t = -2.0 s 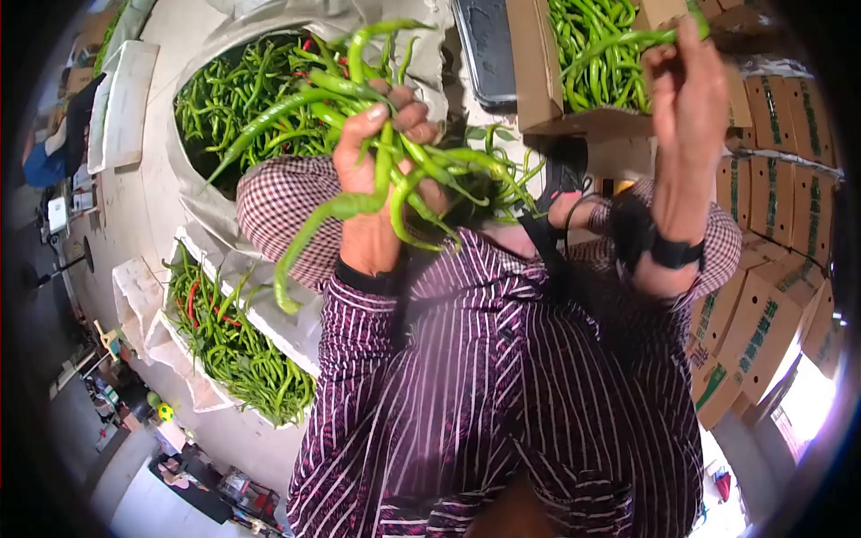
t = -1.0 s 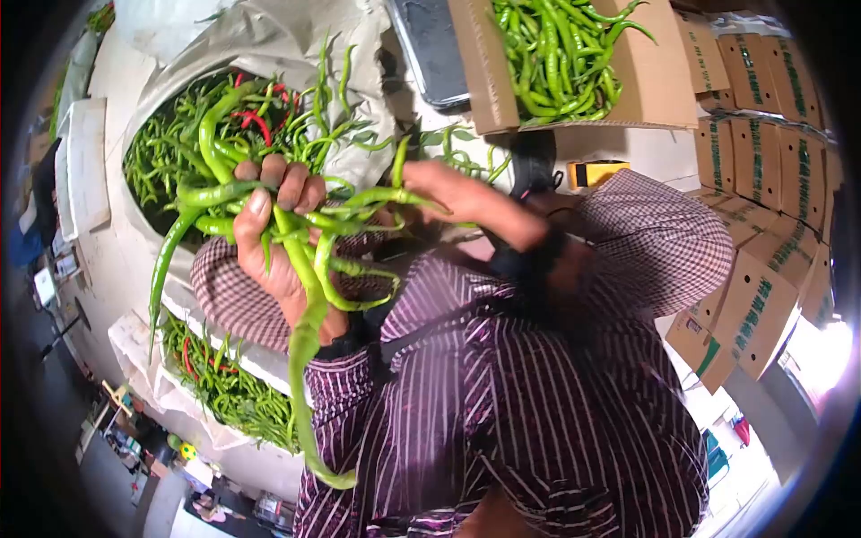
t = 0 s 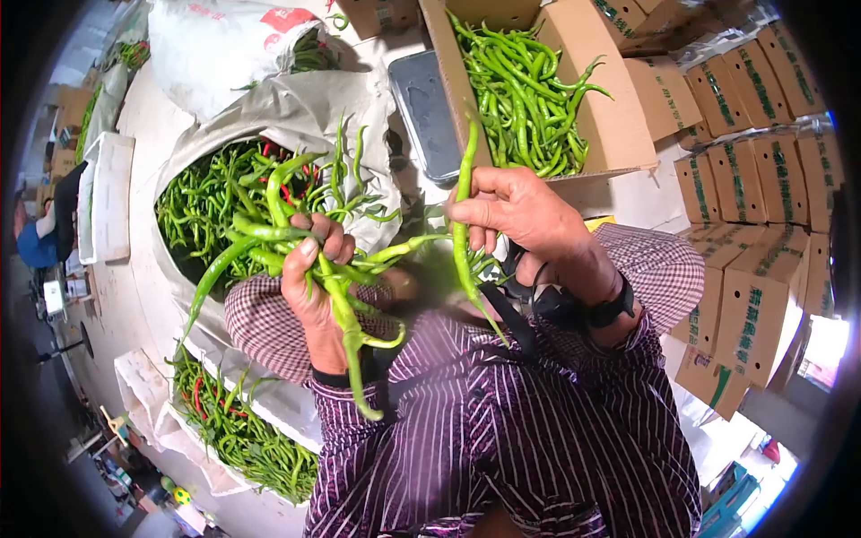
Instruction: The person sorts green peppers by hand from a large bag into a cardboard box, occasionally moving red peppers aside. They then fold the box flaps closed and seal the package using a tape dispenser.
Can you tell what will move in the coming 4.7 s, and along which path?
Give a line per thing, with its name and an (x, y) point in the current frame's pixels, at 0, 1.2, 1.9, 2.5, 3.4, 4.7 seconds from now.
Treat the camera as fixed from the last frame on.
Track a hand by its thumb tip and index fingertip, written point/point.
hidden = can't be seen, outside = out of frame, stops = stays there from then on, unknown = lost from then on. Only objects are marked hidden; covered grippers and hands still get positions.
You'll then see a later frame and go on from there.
bunch of green peppers: (312, 256) (344, 288) (380, 261) (355, 251) (314, 240) (320, 239)
hooked green pepper: (276, 191) (418, 115) hidden hidden hidden hidden
curved green pepper: hidden (256, 279) (357, 192) (541, 99) hidden hidden
left hand: (310, 246)/(304, 219) (370, 314)/(380, 279) (430, 273)/(419, 238) (370, 244)/(367, 222) (322, 231)/(316, 213) (324, 234)/(321, 215)
right hand: (453, 208)/(452, 219) (412, 111)/(399, 108) (397, 232)/(399, 217) (538, 50)/(532, 53) (449, 239)/(458, 223) (617, 112)/(596, 94)

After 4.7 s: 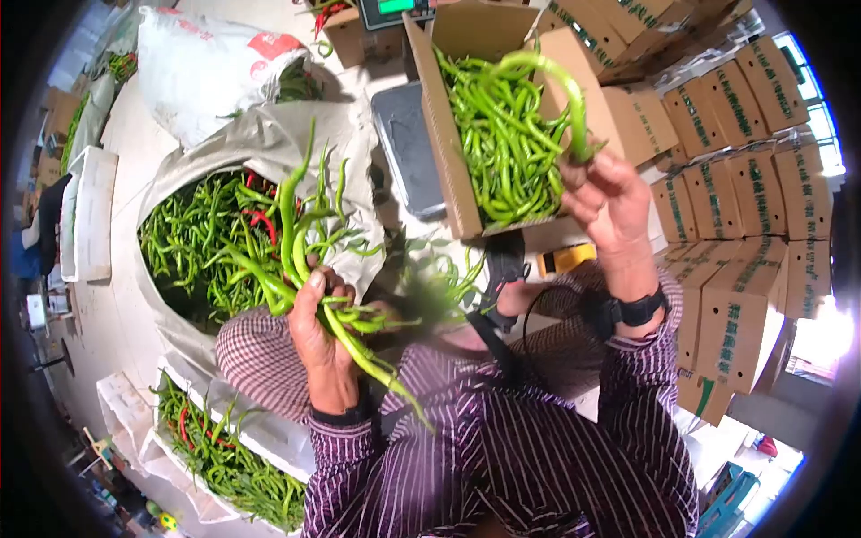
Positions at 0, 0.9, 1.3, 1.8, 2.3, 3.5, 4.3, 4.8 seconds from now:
bunch of green peppers: (312, 282) (322, 291) (300, 313) (289, 305) (297, 298) (330, 307) (322, 282) (364, 269)
handful of green peppers: hidden hidden hidden hidden hidden hidden (414, 263) (405, 224)
left hand: (316, 277)/(312, 257) (327, 273)/(324, 255) (288, 293)/(291, 267) (282, 286)/(282, 266) (296, 278)/(293, 261) (316, 296)/(338, 264) (323, 269)/(324, 249) (398, 280)/(369, 244)
right hand: (600, 158)/(581, 141) (543, 269)/(523, 263) (485, 267)/(482, 257) (447, 275)/(443, 274) (452, 281)/(449, 274) (343, 260)/(331, 255) (425, 327)/(420, 307) (383, 241)/(375, 238)

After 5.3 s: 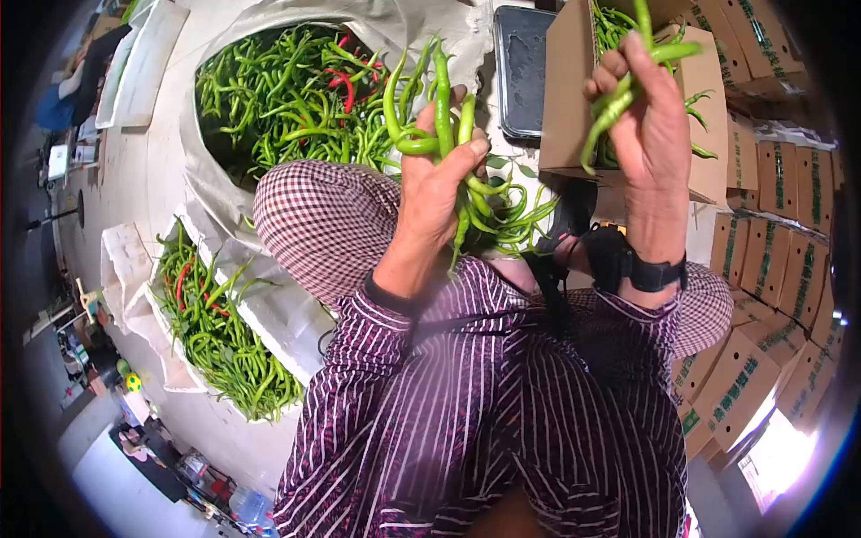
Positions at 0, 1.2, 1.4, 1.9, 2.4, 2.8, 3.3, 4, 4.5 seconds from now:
bunch of green peppers: (447, 141) (429, 151) (434, 157) (539, 243) (407, 197) (442, 195) (514, 180) hidden hidden
handful of green peppers: (632, 74) (597, 171) (629, 186) (617, 196) (647, 205) (663, 230) (679, 234) (761, 187) (723, 144)
left hand: (483, 141)/(464, 102) (421, 120)/(408, 76) (412, 143)/(430, 84) (561, 265)/(583, 241) (391, 138)/(388, 92) (426, 154)/(447, 135) (514, 100)/(530, 89) (683, 89)/(675, 86) (732, 134)/(708, 116)
right hand: (632, 45)/(614, 45) (599, 166)/(578, 140) (628, 183)/(613, 161) (596, 194)/(580, 156) (652, 208)/(634, 178) (649, 258)/(641, 207) (667, 251)/(649, 200) (771, 187)/(750, 147) (704, 152)/(689, 117)

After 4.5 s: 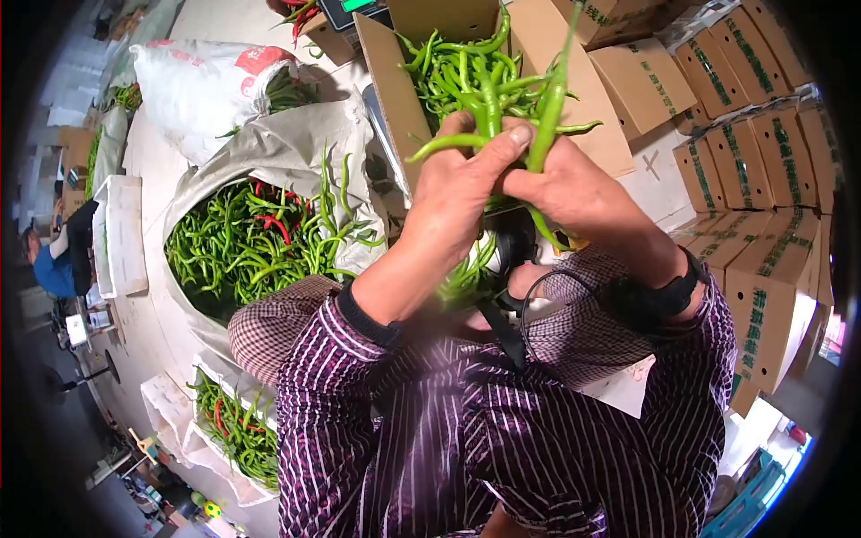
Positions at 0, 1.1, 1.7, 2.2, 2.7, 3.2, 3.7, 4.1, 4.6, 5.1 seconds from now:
handful of green peppers: (525, 141) (595, 108) (593, 96) (520, 152) hidden hidden hidden hidden hidden hidden
left hand: (516, 128)/(504, 118) (435, 9)/(431, 4) (478, 77)/(472, 70) (464, 165)/(471, 137) (425, 178)/(449, 150) (368, 180)/(384, 135) (252, 245)/(250, 226) (312, 332)/(307, 323) (321, 319)/(300, 310) (319, 294)/(291, 287)
right hand: (496, 173)/(470, 144) (581, 89)/(559, 87) (571, 72)/(562, 71) (517, 178)/(507, 156) (534, 184)/(525, 167) (545, 152)/(547, 140) (427, 228)/(392, 196) (373, 282)/(368, 277) (374, 270)/(373, 262) (383, 275)/(384, 268)

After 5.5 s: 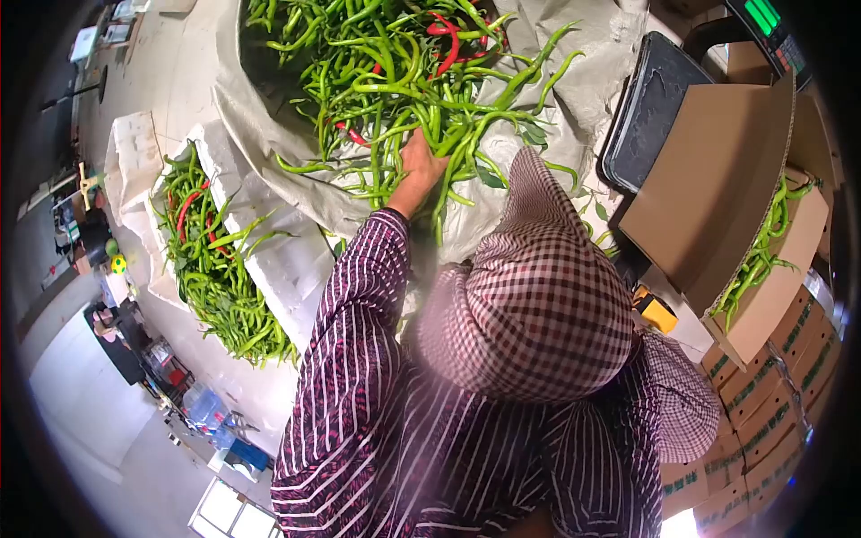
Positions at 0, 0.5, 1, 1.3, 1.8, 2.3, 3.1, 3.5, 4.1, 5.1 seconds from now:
bunch of long green peppers: (414, 128) (353, 136) (221, 138) (87, 151) hidden hidden (536, 464) (570, 447) (601, 317) (588, 307)
handful of green peppers: hidden hidden hidden hidden hidden hidden (650, 303) (707, 282) (610, 307) (742, 371)
left hand: (448, 155)/(429, 129) (370, 171)/(361, 151) (244, 140)/(247, 99) (77, 120)/(94, 69) unknown
right hand: (552, 234)/(555, 224) (565, 266)/(563, 248) (580, 259)/(581, 235) (605, 285)/(601, 251) (652, 325)/(708, 166) (570, 161)/(541, 161) (700, 321)/(661, 280) (749, 281)/(740, 238) (570, 369)/(596, 297) (773, 385)/(786, 336)

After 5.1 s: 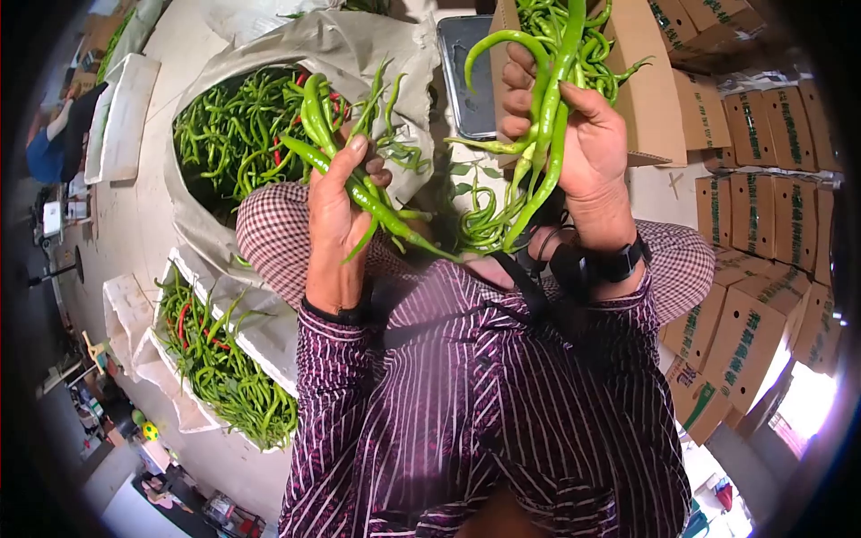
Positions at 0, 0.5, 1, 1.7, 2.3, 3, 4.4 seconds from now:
bunch of long green peppers: (350, 168) (374, 174) (381, 188) (390, 160) (416, 158) (416, 181) (495, 213)
handful of green peppers: (549, 114) (575, 36) hidden hidden hidden hidden hidden
handful of green peppers: hidden hidden hidden hidden (454, 95) (463, 150) (703, 121)
left hand: (356, 143)/(359, 129) (333, 131)/(379, 118) (360, 147)/(384, 137) (392, 140)/(404, 135) (453, 175)/(449, 157) (432, 154)/(447, 131) (499, 228)/(483, 202)
right hand: (582, 83)/(509, 48) (606, 41)/(621, 27) (428, 193)/(436, 183) (485, 186)/(490, 170) (440, 104)/(420, 107) (445, 182)/(432, 143) (729, 75)/(709, 49)

